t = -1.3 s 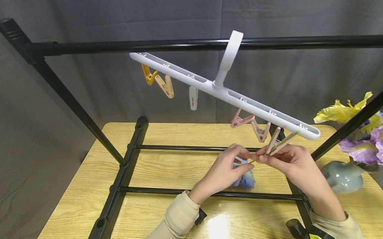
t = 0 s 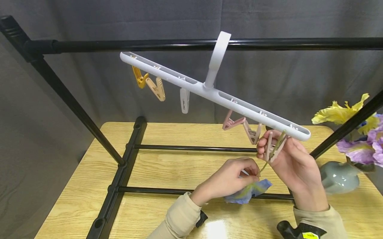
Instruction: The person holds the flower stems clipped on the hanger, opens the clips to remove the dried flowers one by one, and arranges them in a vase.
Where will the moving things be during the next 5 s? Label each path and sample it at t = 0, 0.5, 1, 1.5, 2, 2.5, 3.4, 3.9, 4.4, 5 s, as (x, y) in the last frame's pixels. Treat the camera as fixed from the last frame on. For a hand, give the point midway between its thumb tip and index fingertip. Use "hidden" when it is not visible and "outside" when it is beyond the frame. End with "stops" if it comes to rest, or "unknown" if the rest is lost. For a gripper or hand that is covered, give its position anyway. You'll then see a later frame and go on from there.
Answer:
blue iris flower with green stem: (251, 189) (252, 188) (248, 187) (242, 190) (237, 195) (231, 200) (214, 198) (217, 183) (250, 125) (285, 74)
white hanger with colored clips: (208, 92) (208, 93) (211, 93) (212, 91) (221, 95) (215, 96) stops
left hand: (255, 174) (255, 178) (253, 175) (250, 172) (250, 171) (250, 169) (247, 161) unknown
right hand: (272, 134) (278, 132) (282, 132) (281, 126) (294, 121) (286, 134) (266, 137) (254, 149) (250, 160) (259, 150)

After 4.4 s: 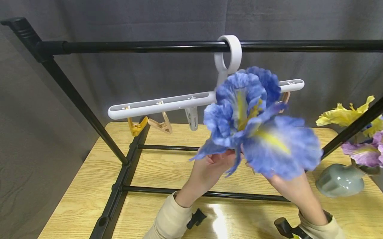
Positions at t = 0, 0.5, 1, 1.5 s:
blue iris flower with green stem: (254, 126) (289, 76) (365, 70) (372, 67)
left hand: (235, 152) (234, 143) (224, 135) (226, 134)
right hand: (254, 161) (263, 151) (289, 144) (313, 141)

